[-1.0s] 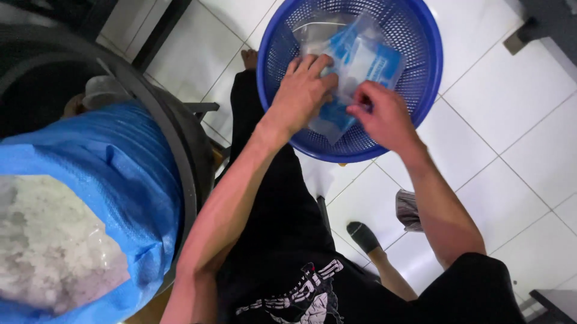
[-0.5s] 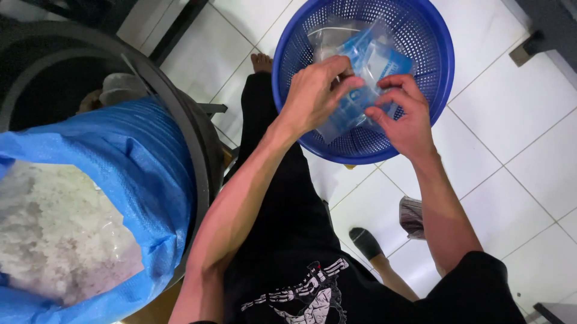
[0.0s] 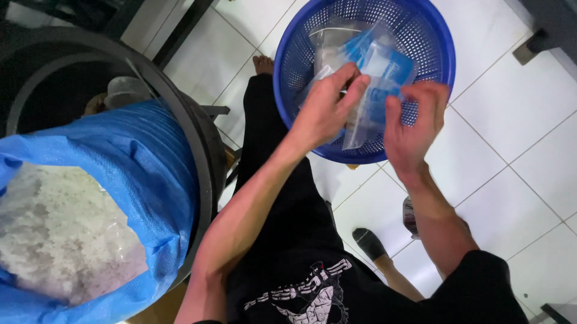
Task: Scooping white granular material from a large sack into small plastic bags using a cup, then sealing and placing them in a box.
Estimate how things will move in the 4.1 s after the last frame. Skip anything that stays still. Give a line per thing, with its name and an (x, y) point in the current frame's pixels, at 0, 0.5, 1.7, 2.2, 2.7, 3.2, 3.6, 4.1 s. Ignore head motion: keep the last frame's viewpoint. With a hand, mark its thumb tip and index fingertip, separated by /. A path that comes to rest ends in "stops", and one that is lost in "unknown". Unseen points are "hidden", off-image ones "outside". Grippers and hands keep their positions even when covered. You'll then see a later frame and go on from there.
clear zip bag with blue print: (370, 110) (373, 113) (374, 104) (369, 108) (365, 114) (367, 90) (206, 144) outside
left hand: (367, 78)/(360, 90) (385, 101)/(374, 97) (376, 96)/(382, 101) (373, 107)/(371, 111) (363, 118)/(368, 113) (345, 114)/(347, 86) (221, 178)/(212, 187) outside
right hand: (388, 97)/(401, 91) (369, 110)/(368, 105) (375, 107)/(382, 94) (374, 105)/(380, 92) (365, 121)/(368, 135) (381, 116)/(387, 113) (221, 164)/(237, 147) outside

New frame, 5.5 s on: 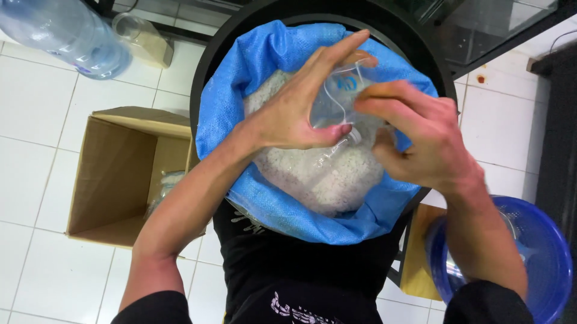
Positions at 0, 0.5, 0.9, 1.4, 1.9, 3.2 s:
clear zip bag with blue print: (343, 95) (329, 70) (322, 61) (297, 59) (293, 59) (334, 89)
clear cut-bottle scoop with white cap: (330, 157) (330, 157) (327, 164) (357, 127) (343, 132) (341, 153)
left hand: (352, 129)/(362, 35) (339, 95)/(347, 34) (338, 94)/(327, 15) (294, 56)/(300, 20) (302, 61)/(299, 26) (348, 119)/(356, 56)
right hand: (389, 125)/(359, 107) (381, 83)/(394, 68) (336, 180)/(317, 151) (381, 130)/(349, 99) (340, 151)/(330, 104) (366, 168)/(347, 129)

